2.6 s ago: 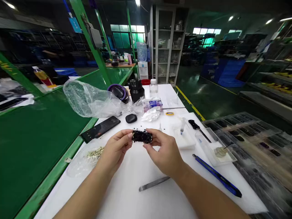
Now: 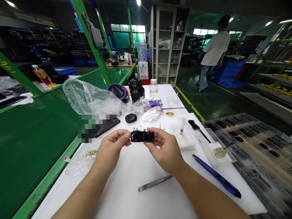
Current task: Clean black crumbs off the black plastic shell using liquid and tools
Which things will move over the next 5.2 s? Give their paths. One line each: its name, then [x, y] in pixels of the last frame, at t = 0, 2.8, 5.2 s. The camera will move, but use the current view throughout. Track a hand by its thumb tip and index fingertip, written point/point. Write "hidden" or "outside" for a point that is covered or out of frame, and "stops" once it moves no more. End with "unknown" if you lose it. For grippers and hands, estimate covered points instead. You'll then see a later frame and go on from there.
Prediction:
black plastic shell: [142, 137] [119, 133] [113, 134]
left hand: [130, 134]/[130, 136] [118, 133]/[112, 127] [140, 150]/[144, 139]

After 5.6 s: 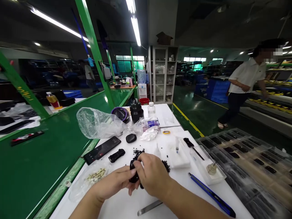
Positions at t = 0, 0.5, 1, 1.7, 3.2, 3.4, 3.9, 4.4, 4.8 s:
black plastic shell: [134, 172] [121, 157] [131, 173] [128, 177] [135, 181] [134, 182] [139, 176] stops
black plastic shell with shiny patch: hidden [138, 192] [142, 188] [146, 170] hidden hidden hidden hidden [148, 167]
left hand: [136, 170]/[139, 183] [118, 149]/[129, 162] [135, 178]/[131, 175] [124, 165]/[129, 163] [138, 171]/[149, 167] [137, 175]/[146, 163] [140, 166]/[140, 159] [142, 167]/[142, 161] [145, 165]/[144, 166]
right hand: [139, 162]/[139, 165] [142, 191]/[130, 186] [153, 189]/[140, 190] [149, 171]/[144, 169] [145, 179]/[136, 175] [147, 177]/[136, 174] [142, 171]/[141, 164] [145, 167]/[146, 160] [187, 137]/[192, 129]

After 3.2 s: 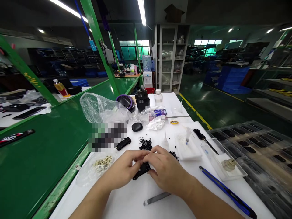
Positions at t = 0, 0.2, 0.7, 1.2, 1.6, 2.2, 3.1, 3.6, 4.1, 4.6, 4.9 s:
black plastic shell: [141, 170] [141, 172] [145, 166] [145, 166] [145, 168] [158, 185] [161, 190] [161, 191] [161, 191] [154, 176] [156, 179]
small clear syringe: [188, 136] [188, 136] [188, 136] [188, 136] [188, 136] [187, 134] [178, 157] [178, 159] [175, 161] [190, 135] [188, 141]
left hand: [144, 161]/[156, 158] [144, 165]/[153, 153] [146, 157]/[147, 149] [149, 157]/[149, 151] [152, 156]/[151, 156] [163, 179]/[163, 166] [166, 185]/[168, 176] [166, 185]/[169, 177] [166, 184]/[170, 180] [161, 170]/[160, 157] [162, 172]/[161, 159]
right hand: [152, 169]/[143, 165] [154, 168]/[142, 164] [148, 161]/[147, 154] [152, 158]/[153, 150] [202, 128]/[210, 119] [190, 134]/[184, 134] [183, 140]/[182, 167] [177, 145]/[181, 169] [173, 147]/[179, 170] [193, 123]/[186, 130] [190, 125]/[188, 136]

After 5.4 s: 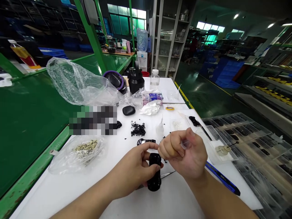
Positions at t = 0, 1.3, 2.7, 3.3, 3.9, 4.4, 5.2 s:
black plastic shell: [154, 172] [154, 172] [137, 142] [149, 129] [145, 137] [143, 139] [143, 141]
small clear syringe: [184, 145] [176, 144] [182, 126] stops
left hand: [162, 166]/[161, 151] [162, 165]/[163, 153] [138, 136]/[129, 133] [117, 129]/[120, 130] [83, 148]/[87, 153] [83, 148]/[89, 150] [111, 181]/[118, 173]
right hand: [190, 124]/[184, 154] [173, 131]/[175, 156] [141, 152]/[137, 136] [152, 140]/[151, 124] [150, 147]/[146, 130] [148, 148]/[143, 133] [148, 148]/[142, 134]

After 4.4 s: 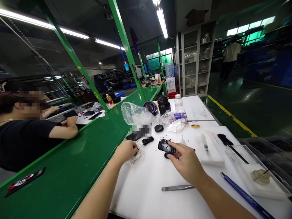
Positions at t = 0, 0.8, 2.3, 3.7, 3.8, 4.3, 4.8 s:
left hand: [134, 150]/[136, 152] [148, 174]/[152, 171] [155, 140]/[156, 142] [160, 143]/[160, 144] stops

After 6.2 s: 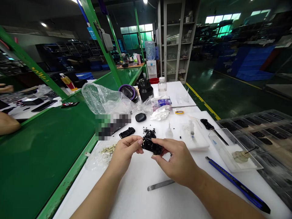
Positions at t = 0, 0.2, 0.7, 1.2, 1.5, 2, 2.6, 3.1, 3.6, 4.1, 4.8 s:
black plastic shell: [152, 146] [152, 146] [152, 146] [152, 145] [151, 156] [149, 162] [151, 166] [150, 171] [150, 177] stops
white squeeze bottle with nozzle: [169, 132] [169, 132] [169, 132] [169, 132] [169, 132] [169, 132] [169, 134] [176, 138] [183, 162] [178, 162] [176, 159]
left hand: [144, 140]/[145, 141] [144, 140]/[144, 141] [142, 140]/[144, 141] [141, 140]/[143, 142] [149, 151]/[151, 144] [150, 159]/[153, 148] [151, 162]/[157, 152] [154, 163]/[159, 157] [156, 168]/[160, 166] [157, 170]/[161, 166] [157, 169]/[162, 167]
right hand: [155, 156]/[149, 141] [156, 156]/[150, 140] [156, 156]/[150, 140] [156, 154]/[154, 141] [158, 157]/[148, 145] [170, 138]/[168, 131] [169, 135]/[169, 125] [175, 132]/[173, 125] [177, 167]/[170, 154] [168, 162]/[163, 157] [165, 160]/[163, 158]

